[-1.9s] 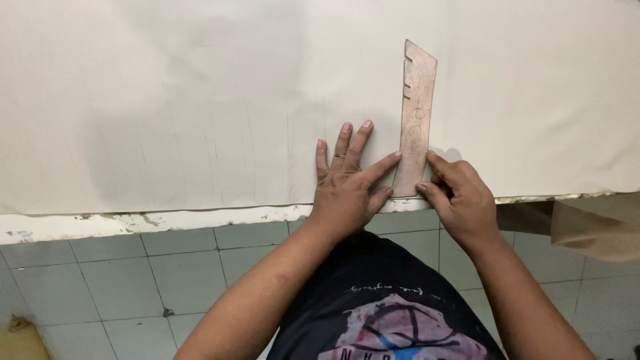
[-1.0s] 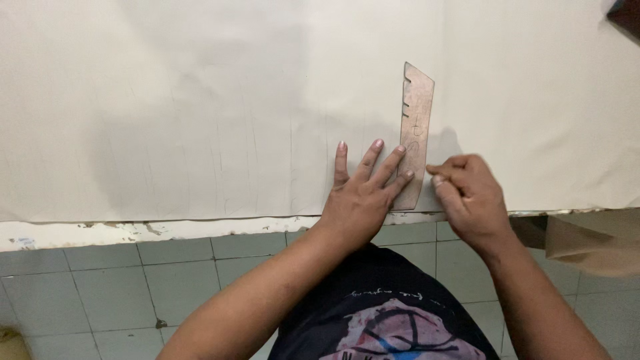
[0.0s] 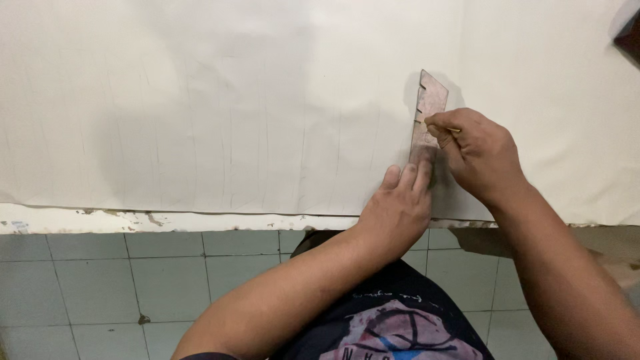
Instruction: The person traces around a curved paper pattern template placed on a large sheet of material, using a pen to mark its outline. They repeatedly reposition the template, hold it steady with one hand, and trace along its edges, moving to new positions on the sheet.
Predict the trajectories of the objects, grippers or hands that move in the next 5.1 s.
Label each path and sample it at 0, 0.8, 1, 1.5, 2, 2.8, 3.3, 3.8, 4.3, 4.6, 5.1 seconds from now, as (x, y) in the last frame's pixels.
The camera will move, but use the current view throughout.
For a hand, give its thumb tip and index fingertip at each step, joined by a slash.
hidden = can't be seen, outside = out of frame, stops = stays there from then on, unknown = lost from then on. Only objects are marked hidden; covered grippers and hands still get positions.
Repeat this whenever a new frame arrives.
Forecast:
curved pink paper pattern template: (425, 138) (428, 135) (429, 133) (429, 131) (430, 132) (429, 137) (429, 137) (429, 131) (452, 136) (463, 235) (457, 140)
thin gold pen: (442, 127) (449, 97) (452, 86) (454, 67) (479, 89) (448, 232) (423, 233) (435, 174) (452, 219) (496, 243) (472, 194)
left hand: (416, 206)/(417, 177) (415, 203)/(422, 179) (413, 202)/(421, 178) (415, 200)/(420, 179) (411, 198)/(420, 179) (402, 175)/(427, 161) (402, 174)/(425, 166) (416, 159)/(424, 156) (428, 199)/(428, 186) (433, 214)/(444, 197) (430, 205)/(442, 147)
right hand: (431, 129)/(432, 125) (436, 97)/(438, 96) (438, 85)/(441, 84) (439, 67)/(442, 68) (470, 84)/(473, 84) (441, 228)/(440, 221) (413, 234)/(414, 227) (422, 171)/(425, 164) (452, 210)/(435, 197) (479, 245)/(466, 242) (455, 186)/(467, 173)

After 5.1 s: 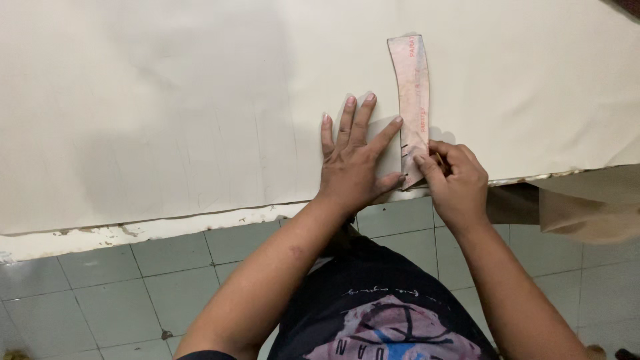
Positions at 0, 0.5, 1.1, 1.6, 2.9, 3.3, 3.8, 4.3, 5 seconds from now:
curved pink paper pattern template: (414, 110) (416, 105) (416, 105) (416, 118) (418, 110) (415, 106) (418, 97) (419, 97) (417, 104)
thin gold pen: (439, 162) hidden hidden hidden (409, 131) (413, 76) (419, 48) (446, 21) (444, 163)
left hand: (400, 180)/(399, 120) (401, 178)/(404, 116) (401, 177)/(403, 125) (402, 176)/(403, 135) (415, 202)/(414, 191) (424, 178)/(420, 146) (422, 158)/(429, 132) (417, 156)/(422, 139) (402, 146)/(422, 107)
right hand: (421, 156)/(431, 142) (420, 178)/(426, 143) (419, 180)/(428, 141) (418, 187)/(427, 145) (408, 134)/(408, 129) (407, 80)/(408, 77) (406, 51)/(413, 50) (433, 24)/(441, 25) (443, 162)/(441, 160)

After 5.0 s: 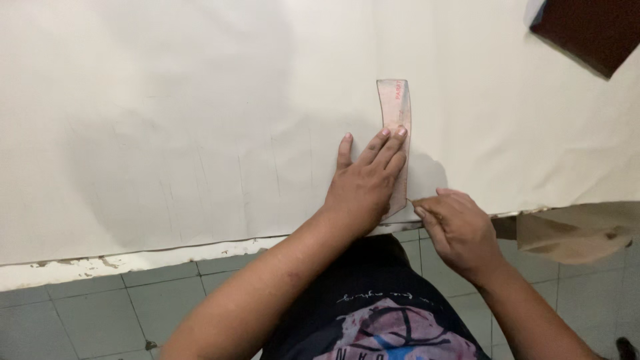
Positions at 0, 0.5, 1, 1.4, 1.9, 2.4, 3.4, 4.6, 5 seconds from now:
curved pink paper pattern template: (397, 147) (398, 149) (399, 149) (399, 148) (399, 150) (399, 150) (479, 109) (510, 113) (515, 103)
thin gold pen: (420, 206) (427, 227) (402, 242) (408, 228) (410, 206) (406, 197) hidden hidden hidden
left hand: (382, 185)/(402, 150) (381, 210)/(405, 150) (384, 191)/(406, 151) (386, 178)/(403, 154) (389, 165)/(403, 154) (387, 160)/(402, 155) (268, 224)/(268, 211) (193, 211)/(156, 196) (189, 208)/(154, 193)
right hand: (419, 206)/(418, 203) (418, 224)/(418, 220) (397, 243)/(395, 235) (401, 223)/(402, 219) (402, 203)/(403, 199) (396, 193)/(399, 190) (498, 157)/(529, 143) (514, 166)/(533, 155) (513, 151)/(542, 139)

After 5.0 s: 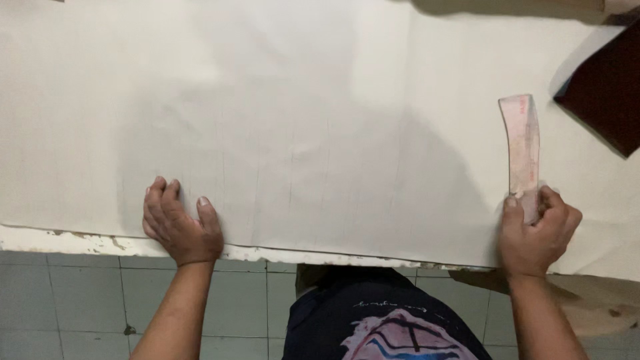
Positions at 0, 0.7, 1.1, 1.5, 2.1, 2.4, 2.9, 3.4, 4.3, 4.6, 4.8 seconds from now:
curved pink paper pattern template: (523, 158) (461, 184) (452, 186) (444, 191) (443, 192) (444, 191) (443, 190) (443, 191) (441, 190) stops
left hand: (203, 202)/(175, 184) (296, 201)/(276, 174) (412, 223)/(434, 207) (400, 225)/(428, 211) (407, 226)/(427, 211) (411, 259)/(428, 209) (409, 257)/(427, 214) (410, 260)/(429, 223) (419, 260)/(422, 235) (431, 267)/(431, 244) (435, 269)/(433, 250)
right hand: (516, 203)/(545, 196) (501, 178)/(493, 155) (444, 241)/(461, 210) (438, 249)/(451, 215) (433, 252)/(449, 218) (435, 257)/(448, 218) (438, 255)/(447, 216) (437, 257)/(448, 218) (477, 226)/(468, 207) (439, 228)/(437, 221) (433, 233)/(432, 229)

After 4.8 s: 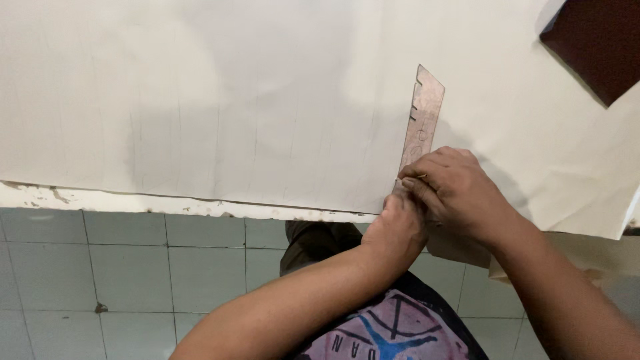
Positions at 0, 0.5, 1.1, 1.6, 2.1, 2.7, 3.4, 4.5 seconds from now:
thin gold pen: (415, 177) (424, 149) (441, 111) (443, 84) (445, 62) (466, 105) (431, 233) (465, 113)
left hand: (409, 228)/(408, 209) (417, 205)/(421, 171) (409, 203)/(416, 161) (409, 204)/(414, 163) (408, 204)/(415, 162) (401, 190)/(422, 157) (393, 198)/(419, 155) (402, 188)/(417, 154)
right hand: (407, 184)/(406, 181) (415, 155)/(417, 150) (429, 112)/(430, 110) (430, 84)/(432, 84) (435, 63)/(439, 68) (459, 107)/(459, 105) (426, 234)/(428, 229) (462, 113)/(460, 106)

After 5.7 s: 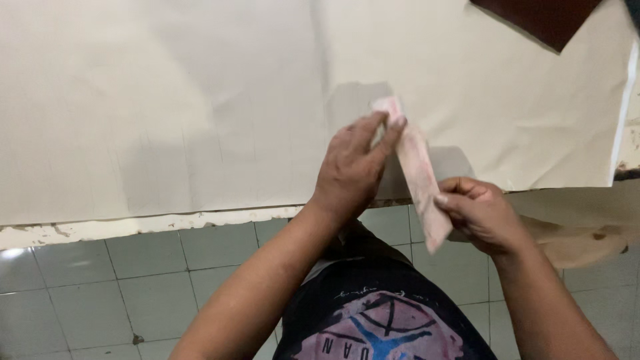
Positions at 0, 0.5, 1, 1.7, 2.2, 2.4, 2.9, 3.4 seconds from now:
curved pink paper pattern template: (417, 172) (413, 118) (411, 119) (453, 93) (478, 95) (483, 105) (487, 116) (484, 117)
thin gold pen: (457, 186) (436, 167) hidden hidden hidden hidden hidden hidden
left hand: (384, 159)/(396, 121) (394, 195)/(399, 138) unknown
right hand: (440, 194)/(433, 192) (416, 166)/(425, 144) (415, 186)/(421, 146) (456, 155)/(484, 128) (478, 156)/(500, 139) (481, 165)/(500, 149) (482, 175)/(502, 152) (484, 180)/(503, 160)

